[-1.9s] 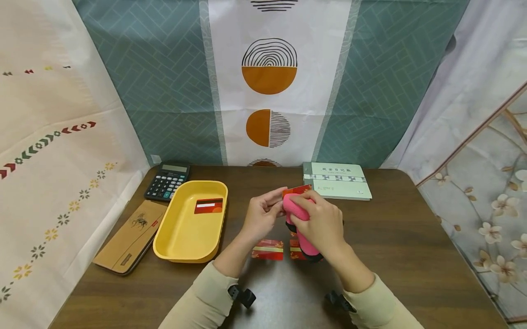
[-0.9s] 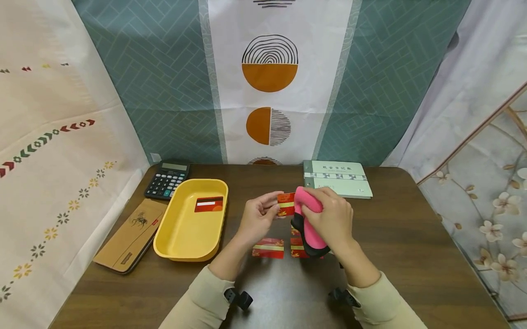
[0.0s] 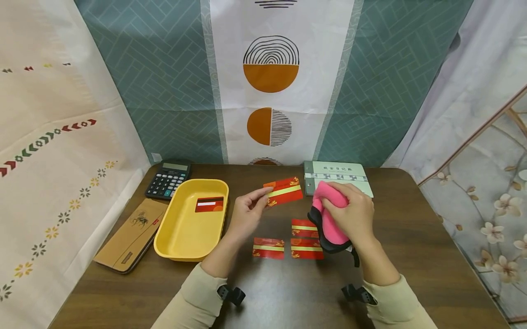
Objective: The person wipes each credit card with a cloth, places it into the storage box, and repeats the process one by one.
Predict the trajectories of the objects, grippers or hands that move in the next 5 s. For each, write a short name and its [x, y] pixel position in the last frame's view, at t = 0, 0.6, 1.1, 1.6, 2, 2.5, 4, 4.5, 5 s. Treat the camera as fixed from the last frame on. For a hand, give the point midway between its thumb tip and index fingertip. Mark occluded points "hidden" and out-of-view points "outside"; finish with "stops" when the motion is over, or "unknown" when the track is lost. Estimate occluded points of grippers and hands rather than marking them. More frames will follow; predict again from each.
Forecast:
pink and black cleaning cloth: [329, 217] [330, 218] [318, 221] [316, 221] [305, 222] [320, 219] [320, 220] [326, 220] [330, 220]
red credit card: [283, 192] [277, 191] [289, 198] [294, 200] [294, 198] [295, 196] [292, 200] [261, 193] [220, 184]
left hand: [269, 194] [263, 192] [277, 198] [282, 201] [288, 200] [283, 199] [276, 201] [245, 191] [202, 184]
right hand: [324, 190] [324, 191] [307, 195] [307, 195] [291, 199] [307, 194] [310, 196] [319, 194] [323, 195]

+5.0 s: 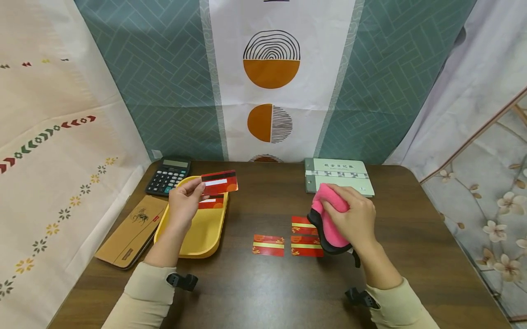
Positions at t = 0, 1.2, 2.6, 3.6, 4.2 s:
pink and black cleaning cloth: [330, 218] [326, 222] [337, 222] [349, 224] [351, 225]
red credit card: [220, 182] [210, 198] stops
red credit card: [306, 226] [306, 226] [306, 226] [303, 224] [293, 219]
left hand: [202, 182] [193, 196] [271, 205] [296, 223] [287, 215]
right hand: [324, 193] [317, 197] [331, 195] [346, 197] [348, 198]

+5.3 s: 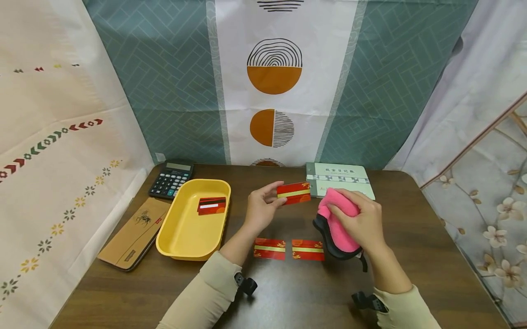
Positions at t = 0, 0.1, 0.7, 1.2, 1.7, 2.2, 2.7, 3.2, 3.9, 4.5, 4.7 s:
pink and black cleaning cloth: [338, 224] [335, 223] [318, 224] [309, 229] [316, 226] [321, 224] [311, 226] [331, 221] [324, 223] [306, 225] [304, 226]
red credit card: [294, 193] [297, 194] [303, 201] [304, 197] [301, 205] [298, 204] [294, 206] [287, 199] [284, 197] [290, 200] [290, 201]
left hand: [284, 192] [287, 191] [296, 197] [293, 198] [295, 202] [288, 202] [286, 203] [273, 200] [272, 199] [289, 203] [288, 204]
right hand: [331, 198] [327, 198] [307, 200] [296, 210] [305, 203] [310, 201] [303, 203] [326, 195] [317, 198] [296, 201] [296, 202]

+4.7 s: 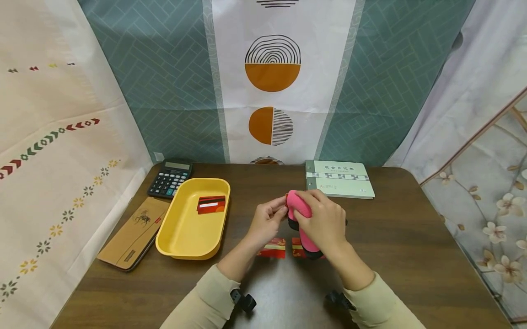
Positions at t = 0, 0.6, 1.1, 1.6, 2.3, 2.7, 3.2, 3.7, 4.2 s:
pink and black cleaning cloth: [304, 224] [309, 222] [303, 223] [319, 217] [329, 221] stops
red credit card: [290, 200] [292, 201] [292, 200] [291, 198] [246, 186] [220, 181] [207, 191] [212, 202] [212, 203]
left hand: [287, 202] [287, 202] [288, 201] [277, 199] [232, 183] [205, 183] [191, 192] [196, 201] [201, 194]
right hand: [295, 200] [300, 197] [291, 201] [312, 193] [322, 195] [322, 197] stops

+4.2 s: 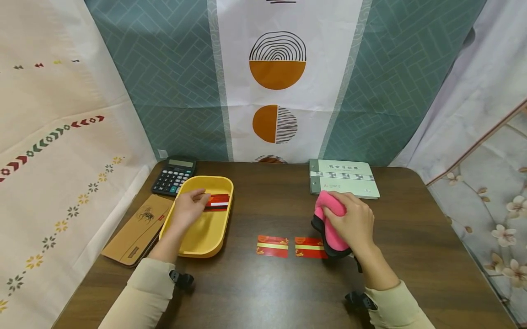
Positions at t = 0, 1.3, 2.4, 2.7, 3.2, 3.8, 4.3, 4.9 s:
pink and black cleaning cloth: [331, 225] [337, 224] [336, 226] [336, 225] [330, 221] [319, 218] [321, 215] [317, 219]
red credit card: [273, 246] [273, 246] [271, 246] [271, 241] [280, 205] [298, 197] stops
left hand: [204, 192] [266, 234] [263, 247] [263, 238] [268, 204] [288, 198] stops
right hand: [325, 200] [332, 199] [330, 201] [328, 201] [322, 196] [308, 194] [309, 192] [305, 197]

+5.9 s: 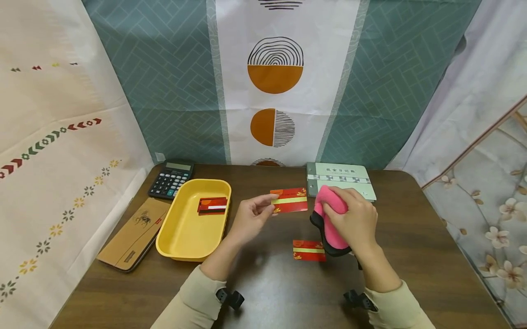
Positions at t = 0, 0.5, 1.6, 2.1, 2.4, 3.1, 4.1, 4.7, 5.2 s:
pink and black cleaning cloth: [331, 221] [330, 222] [314, 224] [314, 223] [304, 227] [312, 226] [324, 226] stops
red credit card: [289, 200] [286, 204] [292, 204] [292, 202] [286, 206] [291, 207] [240, 186] [208, 187] [212, 200]
left hand: [274, 202] [270, 201] [279, 205] [280, 204] [283, 205] [278, 207] [224, 185] [193, 187] [198, 198]
right hand: [325, 196] [324, 197] [303, 201] [302, 199] [294, 203] [303, 202] [316, 202] [318, 205] [317, 206]

